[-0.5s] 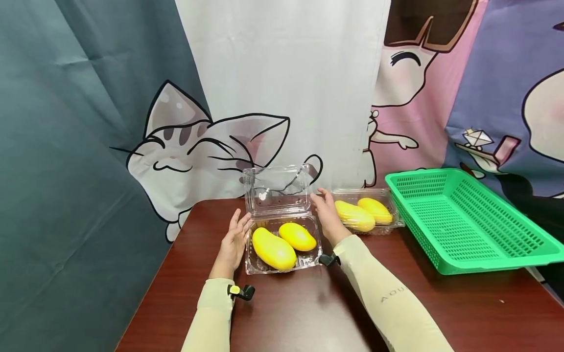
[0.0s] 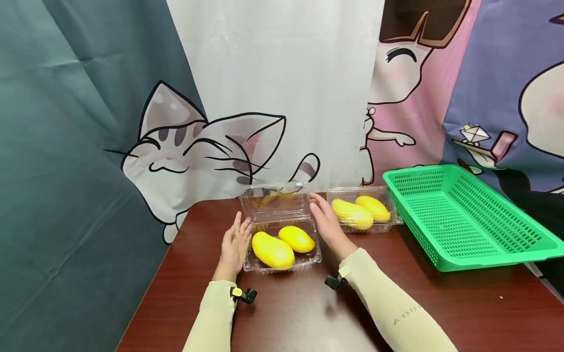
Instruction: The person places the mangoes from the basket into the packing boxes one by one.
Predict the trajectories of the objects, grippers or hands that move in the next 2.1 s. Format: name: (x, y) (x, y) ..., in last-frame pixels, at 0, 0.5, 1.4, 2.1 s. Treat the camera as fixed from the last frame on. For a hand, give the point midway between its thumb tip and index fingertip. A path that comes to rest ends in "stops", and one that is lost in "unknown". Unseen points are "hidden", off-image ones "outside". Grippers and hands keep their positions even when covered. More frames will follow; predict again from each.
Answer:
clear plastic clamshell box with mangoes: (281, 242) (283, 244) (283, 238) (280, 224)
left hand: (235, 219) (242, 228) (248, 261) (244, 239)
right hand: (310, 199) (314, 233) (317, 254) (316, 231)

